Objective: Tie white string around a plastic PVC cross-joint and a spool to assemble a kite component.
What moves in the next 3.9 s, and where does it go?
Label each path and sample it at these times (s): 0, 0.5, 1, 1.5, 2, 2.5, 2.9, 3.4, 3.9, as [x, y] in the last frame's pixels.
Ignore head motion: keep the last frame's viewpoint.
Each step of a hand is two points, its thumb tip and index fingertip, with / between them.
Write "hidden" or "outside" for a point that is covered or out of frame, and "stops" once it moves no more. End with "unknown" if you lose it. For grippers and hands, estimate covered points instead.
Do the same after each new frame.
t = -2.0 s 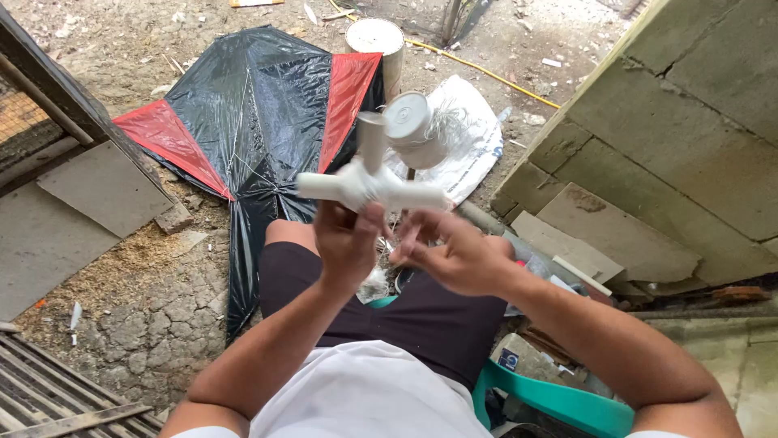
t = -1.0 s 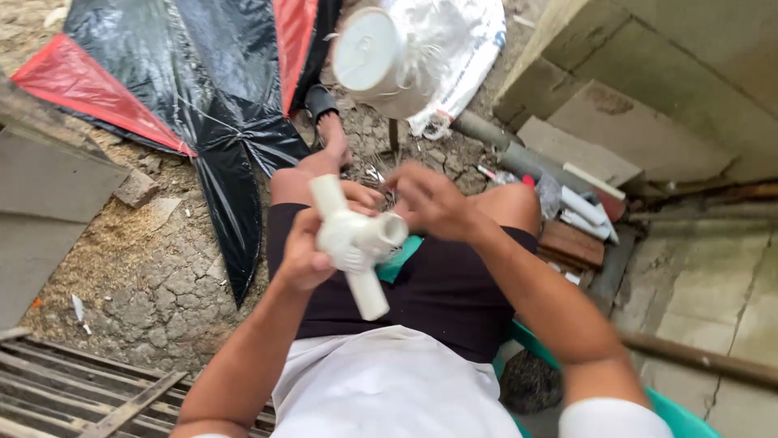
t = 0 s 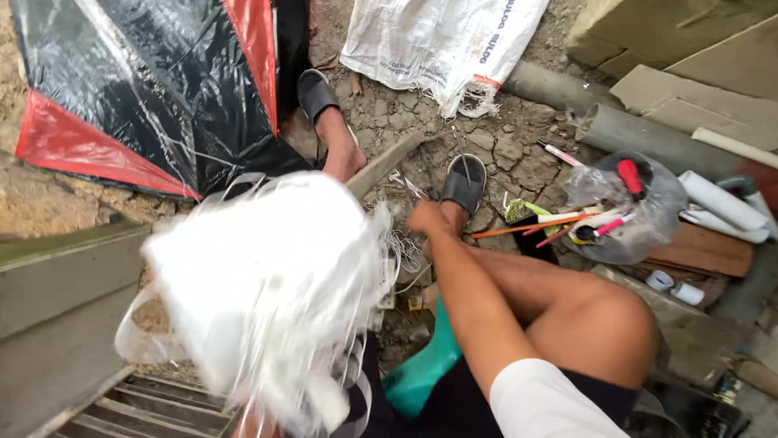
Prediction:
white PVC cross-joint wound with string: hidden hidden hidden [299, 334] [306, 344] [296, 313] [281, 305] [286, 313] [264, 329]
white string spool on a wooden stick: [267, 298] [267, 298] [267, 298] [267, 298] [267, 298] [134, 89] [112, 87] [2, 112] [288, 30]
right hand: [414, 217]/[421, 208] [412, 217]/[419, 196] [415, 212]/[418, 206] [417, 214]/[417, 210] [410, 212]/[419, 202] [350, 167]/[356, 133] [343, 170]/[352, 146] [355, 167]/[365, 149] [416, 149]/[426, 134]

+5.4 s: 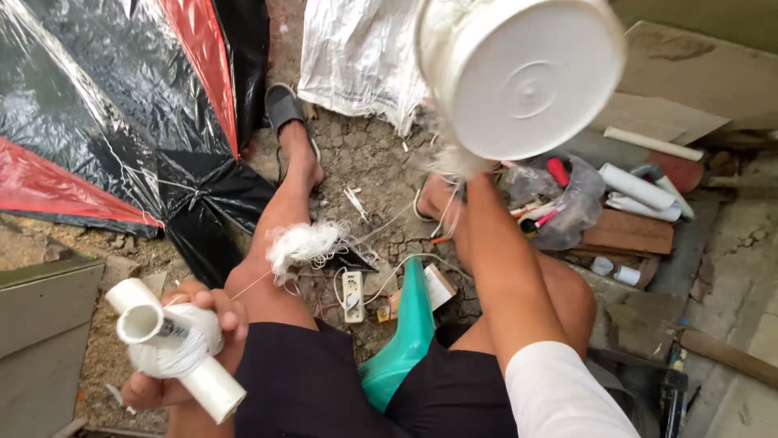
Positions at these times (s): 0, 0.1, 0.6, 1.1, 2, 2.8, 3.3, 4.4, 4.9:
white PVC cross-joint wound with string: [174, 343] [182, 340] [235, 314] [227, 309] [267, 371] [343, 330] [362, 338] [364, 349] [363, 343]
white string spool on a wooden stick: [520, 75] [522, 82] [576, 342] stops
black-handled scissors: [359, 207] [359, 207] [359, 207] [362, 197] [380, 395] [402, 367] outside [373, 395] [379, 381]
left hand: [132, 379]/[185, 310] [145, 378]/[197, 310] [210, 346]/[243, 282] [202, 339]/[239, 282] [217, 418]/[278, 320] [305, 300]/[328, 282] [352, 297]/[362, 285] [339, 318]/[354, 315] [342, 311]/[355, 310]
right hand: [429, 183]/[438, 184] [420, 196]/[431, 198] [378, 224]/[379, 219] [389, 209]/[391, 204] [382, 321]/[374, 279] [385, 296]/[398, 261] [379, 335]/[371, 321] [376, 315]/[382, 293] [379, 309]/[387, 284]

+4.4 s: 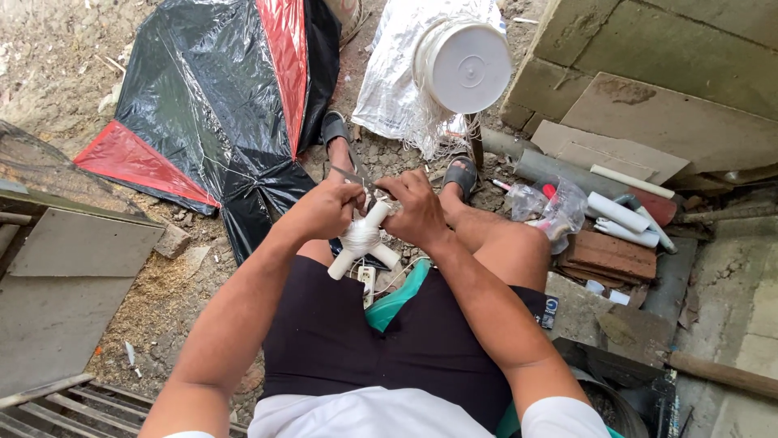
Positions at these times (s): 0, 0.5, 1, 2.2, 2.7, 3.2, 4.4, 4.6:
white PVC cross-joint wound with string: [361, 236] [362, 233] [366, 231] [315, 149] [292, 175] [299, 180] [355, 191] [360, 204]
black-handled scissors: [365, 186] [368, 183] [373, 181] [433, 213] [430, 208] [430, 215] hidden hidden
left hand: [349, 204]/[360, 205] [352, 200]/[361, 205] [356, 197]/[365, 202] [316, 128]/[330, 120] [242, 161]/[305, 157] [264, 175]/[312, 169] [333, 190]/[361, 179] [342, 195]/[376, 190]
right hand: [374, 207]/[381, 184] [377, 206]/[385, 182] [382, 199]/[387, 173] [426, 217]/[446, 213] [422, 209]/[446, 197] [421, 215]/[440, 218] [368, 227]/[376, 211] [365, 230]/[368, 206]

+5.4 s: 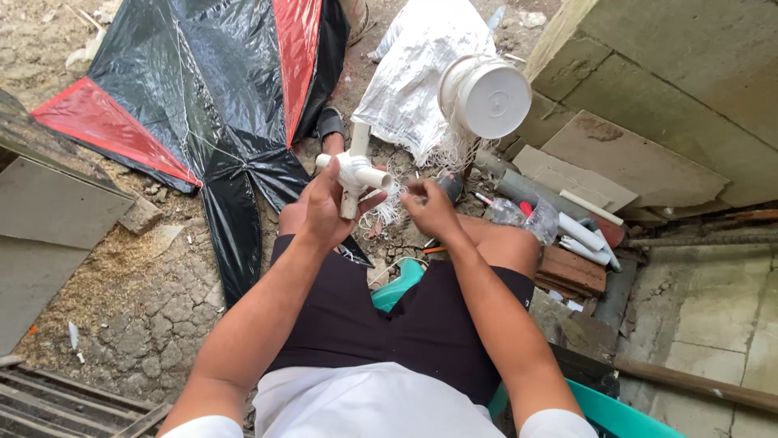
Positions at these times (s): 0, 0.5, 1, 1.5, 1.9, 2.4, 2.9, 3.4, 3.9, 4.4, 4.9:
white PVC cross-joint wound with string: [354, 172] [349, 166] [343, 182] [333, 196] [353, 218] [297, 227] [304, 219] [261, 214] [207, 199] [228, 207] [220, 212]
left hand: [330, 160]/[362, 158] [332, 158]/[361, 158] [348, 189]/[340, 166] [311, 192]/[317, 176] [337, 224]/[332, 222] [286, 198]/[258, 169] [293, 197]/[297, 193] [255, 203]/[256, 192] [167, 206]/[184, 193] [198, 193]/[220, 196] [189, 199]/[214, 208]
right hand: [402, 197]/[412, 192] [380, 204]/[371, 204] [379, 205]/[382, 200] [394, 185]/[391, 182] [386, 158]/[386, 161] [298, 169]/[308, 168] [288, 171]/[293, 169] [291, 139]/[288, 149] [260, 186]/[265, 195] [248, 143]/[252, 157] [278, 145]/[285, 147]

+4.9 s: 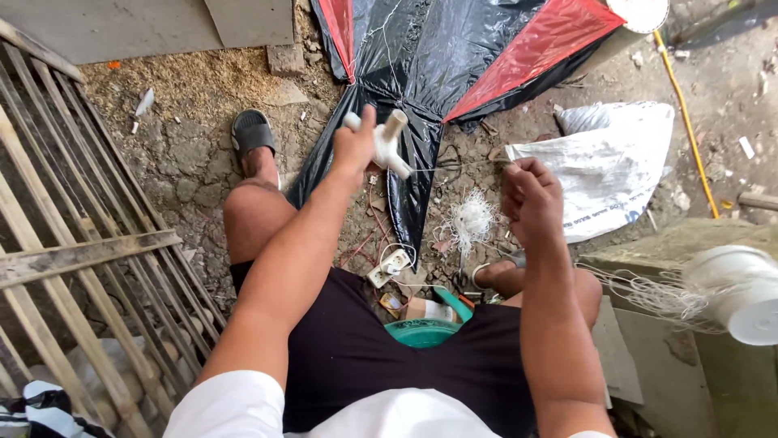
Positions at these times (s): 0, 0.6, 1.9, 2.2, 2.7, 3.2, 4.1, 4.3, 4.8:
white PVC cross-joint wound with string: [382, 144] [353, 149] [359, 216] stops
black and red plastic kite: [425, 55] [425, 55] [425, 55] [425, 55] [463, 47] [470, 46] [478, 54] [493, 48] [510, 43]
left hand: [378, 111]/[379, 133] [340, 124]/[342, 140] [373, 99]/[368, 88] [371, 97]/[365, 91] [398, 106]/[399, 103] [416, 137]/[418, 135] [416, 150]/[420, 139] [437, 169]/[451, 161] [420, 124]/[419, 123]
right hand: [510, 171]/[513, 179] [505, 205]/[500, 207] [418, 117]/[408, 112] [419, 114]/[419, 111] [441, 142]/[440, 141] [424, 166]/[421, 169] [428, 188]/[421, 193] [438, 186]/[430, 191] [496, 176]/[485, 182]

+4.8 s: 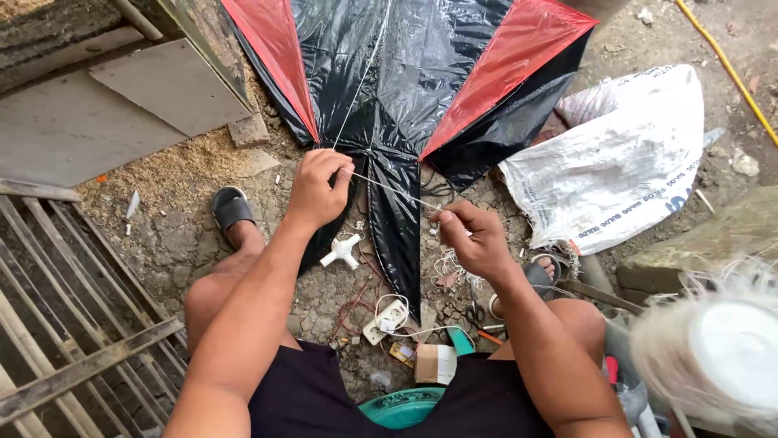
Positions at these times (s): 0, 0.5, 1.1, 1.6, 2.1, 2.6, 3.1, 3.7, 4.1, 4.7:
left hand: [350, 168]/[349, 167] [381, 208]/[379, 210] [356, 174]/[349, 170] [398, 199]/[393, 198] [392, 191]/[386, 190] [402, 194]/[403, 201] [393, 189]/[397, 196] [400, 202]/[400, 202] stops
right hand: [445, 214]/[436, 221] [421, 223]/[419, 225] [436, 195]/[434, 198] [411, 199]/[414, 197] [420, 191]/[422, 194] [409, 198]/[414, 195] [402, 207]/[405, 202] [409, 195]/[410, 194] [405, 199]/[407, 195] [403, 201]/[403, 190]

